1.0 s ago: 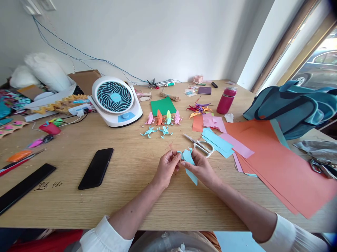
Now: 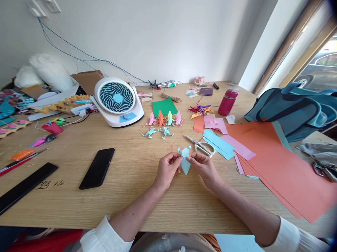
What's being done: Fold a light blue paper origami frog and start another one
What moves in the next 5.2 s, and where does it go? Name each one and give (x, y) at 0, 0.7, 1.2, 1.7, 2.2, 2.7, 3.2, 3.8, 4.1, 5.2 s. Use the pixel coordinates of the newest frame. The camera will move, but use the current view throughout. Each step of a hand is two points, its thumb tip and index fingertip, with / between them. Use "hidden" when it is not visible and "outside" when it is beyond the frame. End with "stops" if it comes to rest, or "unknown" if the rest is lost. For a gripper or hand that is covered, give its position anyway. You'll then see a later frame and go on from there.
light blue origami frog: (185, 160) (186, 158) (185, 159) (185, 161) (183, 163) (183, 165) (188, 154) (185, 167) (186, 169) (188, 174)
left hand: (184, 157)/(184, 158) (188, 159)/(185, 159) (187, 158)/(183, 162) (187, 160)/(184, 163) (186, 160)/(180, 165) (188, 161)/(180, 167) (179, 153)/(181, 167) (190, 164)/(184, 165) (186, 161)/(183, 162) (181, 169)/(183, 170)
right hand: (188, 157)/(188, 160) (188, 157)/(189, 160) (189, 157)/(188, 161) (188, 158)/(189, 161) (193, 157)/(191, 150) (192, 162)/(184, 162) (192, 159)/(192, 161) (185, 170)/(187, 169) (187, 169)/(189, 171) (188, 175)/(187, 174)

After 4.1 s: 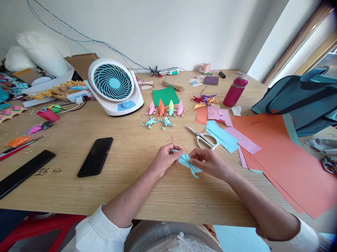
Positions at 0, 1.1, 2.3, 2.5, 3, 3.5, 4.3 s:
left hand: (187, 153)/(184, 153) (181, 161)/(183, 161) (186, 164)/(186, 164) (185, 164)/(186, 164) (184, 164)/(185, 163) (184, 167)/(184, 168) (177, 164)/(177, 167)
right hand: (188, 161)/(189, 163) (189, 167)/(187, 166) (194, 162)/(190, 165) (193, 162)/(190, 164) (189, 164)/(188, 165) (188, 167)/(190, 170) (187, 165)/(189, 170)

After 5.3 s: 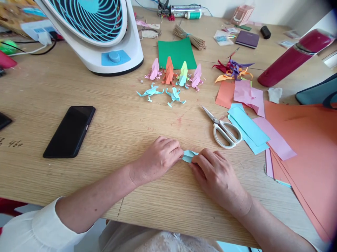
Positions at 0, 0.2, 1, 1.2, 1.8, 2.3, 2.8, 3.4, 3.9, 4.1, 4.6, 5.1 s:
left hand: (183, 157)/(180, 158) (180, 155)/(177, 157) (182, 154)/(179, 157) (179, 153)/(177, 156) (174, 151)/(174, 153) (169, 148)/(170, 152) (177, 167)/(187, 159) (173, 169)/(187, 158) (172, 166)/(185, 159) (167, 164)/(180, 156) (167, 165)/(182, 157) (165, 163)/(179, 155)
right hand: (193, 163)/(195, 168) (194, 162)/(195, 167) (193, 160)/(195, 167) (193, 159)/(195, 165) (194, 159)/(191, 163) (195, 165)/(193, 168) (197, 165)/(194, 170) (199, 171)/(193, 166) (201, 171)/(196, 171) (200, 170)/(196, 170) (201, 172)/(194, 166) (200, 175)/(192, 169)

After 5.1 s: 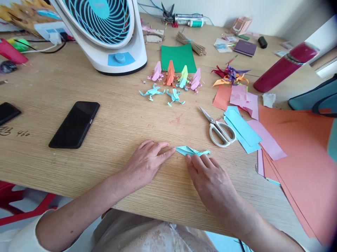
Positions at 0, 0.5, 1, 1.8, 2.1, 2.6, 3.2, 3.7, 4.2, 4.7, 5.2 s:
light blue origami frog: (191, 152) (192, 152) (187, 159) (189, 156) (190, 157) (192, 162) (190, 160) stops
left hand: (163, 157)/(176, 150) (177, 153)/(185, 149) (179, 156)/(182, 159) (183, 159)/(186, 161) (186, 158)/(187, 157) (186, 163)/(186, 164) (187, 164)/(182, 166) (185, 162)/(183, 166) (187, 161)/(184, 166) stops
right hand: (195, 169)/(188, 164) (198, 170)/(189, 162) (200, 164)/(188, 162) (195, 164)/(190, 164) (196, 162)/(193, 165) (207, 169)/(204, 173) (198, 168)/(195, 169) (199, 166)/(197, 173) (205, 170)/(201, 173) (202, 167)/(200, 170) (202, 167)/(200, 170)

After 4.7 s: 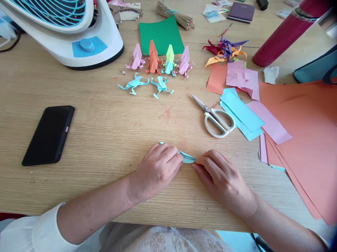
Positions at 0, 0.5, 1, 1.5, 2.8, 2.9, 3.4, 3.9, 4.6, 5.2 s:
light blue origami frog: (184, 157) (184, 158) (183, 159) (184, 159) (183, 160) (183, 160) (183, 161) (183, 160) (174, 155) (173, 156)
left hand: (181, 162)/(178, 165) (179, 159)/(176, 165) (178, 162)/(174, 170) (179, 163)/(179, 167) (179, 164)/(176, 169) (179, 163)/(177, 168) (179, 162)/(176, 166) (175, 162)/(175, 166) (179, 169)/(186, 164) (176, 174)/(185, 164)

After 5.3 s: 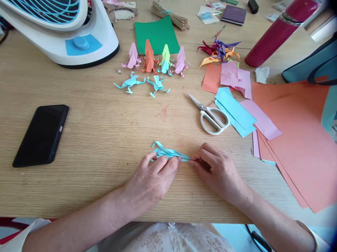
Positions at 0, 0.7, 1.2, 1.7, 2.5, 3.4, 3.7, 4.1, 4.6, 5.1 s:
light blue origami frog: (170, 153) (171, 154) (170, 153) (171, 154) (169, 153) (171, 154) (172, 155) (167, 154) (168, 165) (165, 108)
left hand: (172, 171)/(181, 161) (173, 174)/(185, 165) (170, 179)/(183, 164) (174, 186)/(184, 161) (173, 183)/(184, 161) (173, 183)/(184, 161) (174, 182)/(184, 161) (170, 173)/(183, 157) (166, 167)/(170, 163) (174, 130)/(168, 126)
right hand: (195, 160)/(194, 164) (198, 161)/(197, 163) (200, 162)/(191, 165) (207, 168)/(191, 163) (206, 172)/(190, 164) (206, 176)/(194, 162) (203, 171)/(195, 164) (187, 162)/(186, 161) (176, 173)/(178, 176) (176, 139)/(182, 138)

